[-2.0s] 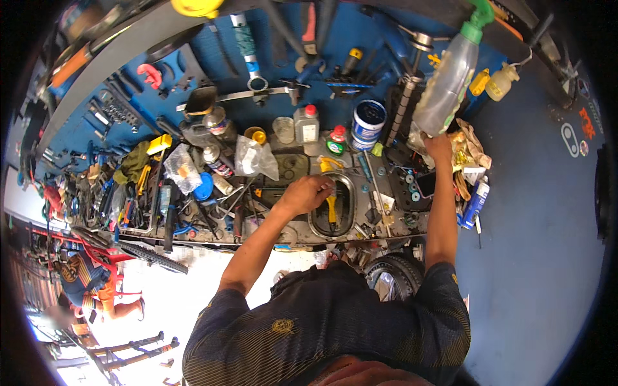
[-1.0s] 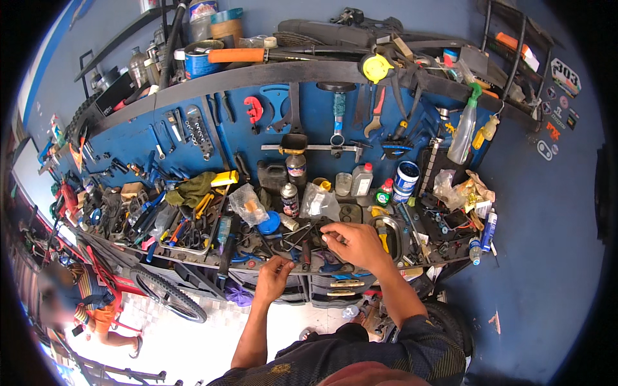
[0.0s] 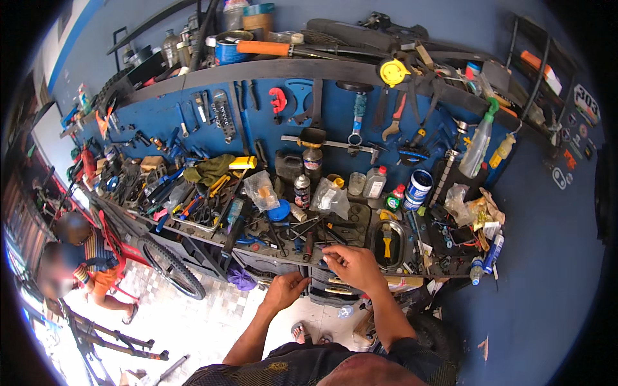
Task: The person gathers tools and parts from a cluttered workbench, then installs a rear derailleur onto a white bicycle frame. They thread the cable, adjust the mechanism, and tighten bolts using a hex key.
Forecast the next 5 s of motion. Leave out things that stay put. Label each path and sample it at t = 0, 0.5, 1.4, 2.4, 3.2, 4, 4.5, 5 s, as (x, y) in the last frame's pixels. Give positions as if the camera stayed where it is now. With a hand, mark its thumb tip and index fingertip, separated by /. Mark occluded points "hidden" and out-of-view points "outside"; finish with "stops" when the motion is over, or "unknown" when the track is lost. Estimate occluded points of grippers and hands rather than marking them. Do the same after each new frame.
clear plastic bag with tan item: (261, 191) (261, 191) (261, 191) (261, 191) (245, 197) (260, 155) (262, 192) (274, 193)
black-handled hammer: (236, 228) (236, 228) (236, 228) (236, 228) (236, 228) (236, 228) (244, 222) (243, 216)
left hand: (308, 280)/(300, 284) (289, 301)/(285, 300) (229, 302)/(226, 300) (251, 250)/(248, 249) (231, 263)/(230, 263) (226, 266)/(221, 262) (248, 250)/(239, 245) (244, 252)/(241, 242)
right hand: (326, 260)/(326, 251) (305, 286)/(305, 277) (239, 308)/(243, 300) (262, 249)/(268, 247) (254, 208)/(257, 199) (254, 159)/(267, 154) (245, 221)/(251, 213) (279, 181)/(281, 180)

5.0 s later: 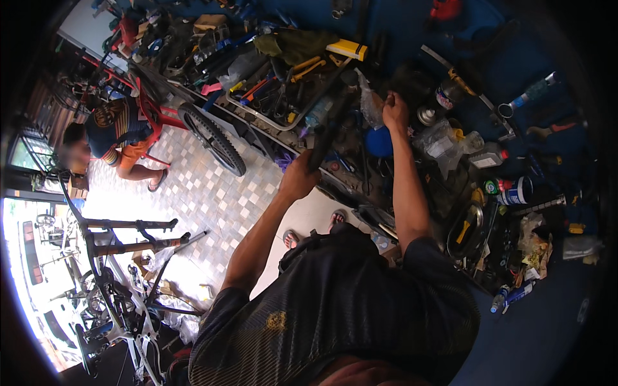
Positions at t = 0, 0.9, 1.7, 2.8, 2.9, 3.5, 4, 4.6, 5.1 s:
black-handled hammer: (330, 127) (211, 111) outside outside outside outside outside outside hidden
small teal parts packet: (318, 112) (349, 90) (358, 88) (364, 89) stops
flat silver metal lever tool: hidden hidden hidden hidden hidden hidden hidden (351, 58) (276, 205)
left hand: (316, 173)/(314, 156) (220, 178)/(217, 161) (225, 37)/(215, 22) (303, 7)/outside (303, 8)/outside (236, 73)/(234, 67) (243, 122)/(244, 120) (266, 185)/(266, 182) (281, 278)/(283, 280)
right hand: (386, 93)/(386, 90) (350, 98)/(353, 87) (350, 114)/(364, 99) (346, 149)/(356, 139) (345, 150)/(355, 139) (309, 125)/(316, 113) (327, 82)/(327, 76) (375, 30)/(376, 32) (247, 171)/(245, 185)

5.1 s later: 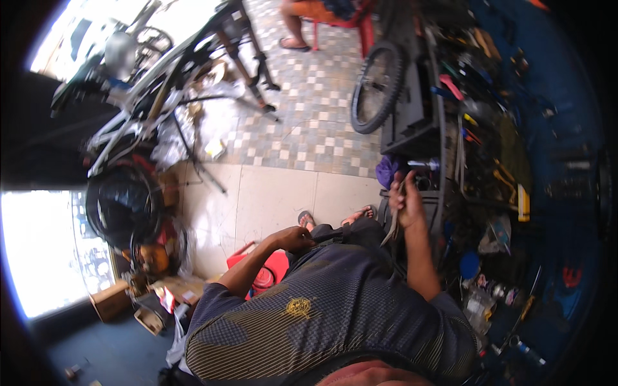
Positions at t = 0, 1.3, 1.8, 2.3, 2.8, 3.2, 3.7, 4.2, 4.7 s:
flat silver metal lever tool: (395, 214) (275, 244) (286, 232) (237, 232) (176, 247) (143, 231) (82, 173) (87, 170) (101, 160)
left hand: (315, 244)/(309, 243) (269, 236)/(278, 238) (275, 231)/(285, 242) (224, 241)/(241, 239) (192, 249)/(198, 247) (153, 245)/(166, 245) (82, 193)/(88, 185) (85, 175)/(90, 169) (99, 166)/(103, 166)
right hand: (412, 172)/(396, 174) (275, 251)/(279, 239) (290, 237)/(295, 225) (239, 227)/(242, 217) (178, 242)/(179, 233) (143, 226)/(146, 219) (84, 182)/(82, 179) (86, 173)/(86, 169) (102, 159)/(105, 157)

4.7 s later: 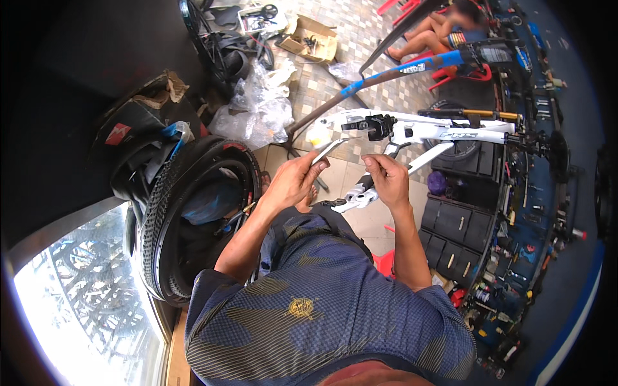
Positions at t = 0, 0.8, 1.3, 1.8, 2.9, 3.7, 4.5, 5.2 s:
flat silver metal lever tool: (326, 152) (344, 153) (345, 154) (343, 151) (351, 154) (355, 155) (355, 143) (363, 149)
left hand: (323, 167)/(319, 164) (333, 165)/(329, 160) (333, 165)/(329, 161) (332, 162)/(327, 157) (337, 171)/(331, 166) (342, 169)/(337, 164) (333, 158)/(333, 150) (349, 167)/(344, 161)
right hand: (367, 160)/(367, 156) (368, 163)/(371, 159) (369, 162)/(372, 159) (370, 161)/(372, 159) (390, 77)/(357, 95) (387, 78)/(358, 95) (392, 76)/(365, 91) (387, 78)/(368, 89)

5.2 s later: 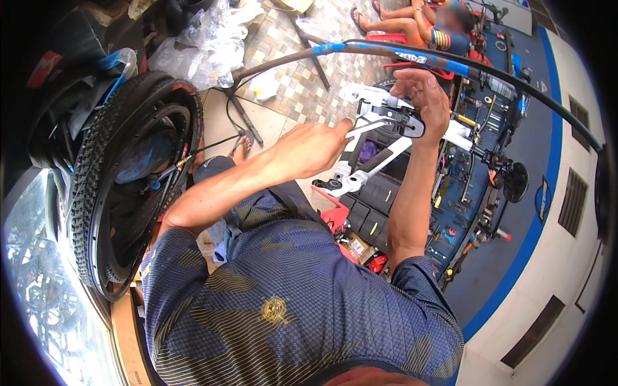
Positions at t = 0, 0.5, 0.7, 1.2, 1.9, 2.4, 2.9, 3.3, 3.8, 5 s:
flat silver metal lever tool: (365, 128) (348, 119) (351, 124) (357, 126) (360, 122) (363, 127) (361, 123) (362, 133) (353, 130) (358, 131)
left hand: (345, 143)/(338, 134) (328, 133)/(321, 124) (336, 136)/(327, 127) (343, 139)/(334, 130) (333, 137)/(326, 129) (342, 145)/(335, 137) (342, 134)/(332, 125) (349, 149)/(337, 144) (339, 141)/(330, 132) (340, 144)/(333, 134)
right hand: (433, 75)/(398, 72) (433, 81)/(402, 75) (433, 79)/(402, 74) (434, 80)/(402, 75) (431, 80)/(397, 75) (434, 78)/(397, 75) (430, 79)/(396, 76) (426, 82)/(395, 78) stops

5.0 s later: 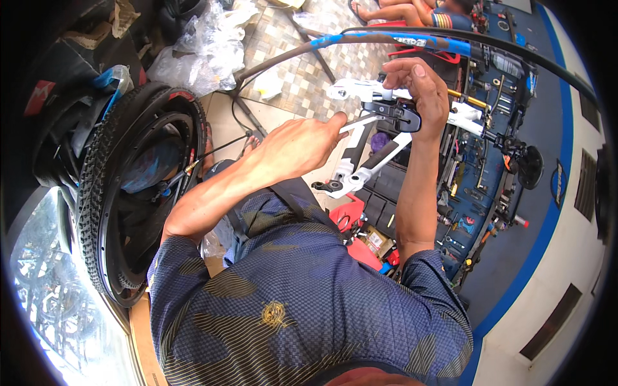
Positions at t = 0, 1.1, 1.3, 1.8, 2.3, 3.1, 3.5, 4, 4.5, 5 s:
flat silver metal lever tool: (357, 124) (354, 126) (350, 127) (315, 111) hidden hidden hidden hidden hidden hidden
left hand: (338, 138)/(331, 129) (344, 141)/(335, 134) (343, 141)/(337, 135) (325, 123)/(309, 129) (322, 129)/(306, 127) (314, 122)/(298, 127) (299, 128)/(297, 134) (314, 127)/(307, 127) (302, 127)/(306, 123) (297, 135)/(299, 128)
right hand: (420, 66)/(386, 67) (421, 66)/(387, 65) (453, 71)/(409, 64) (429, 125)/(414, 119) (357, 148)/(363, 147) stops

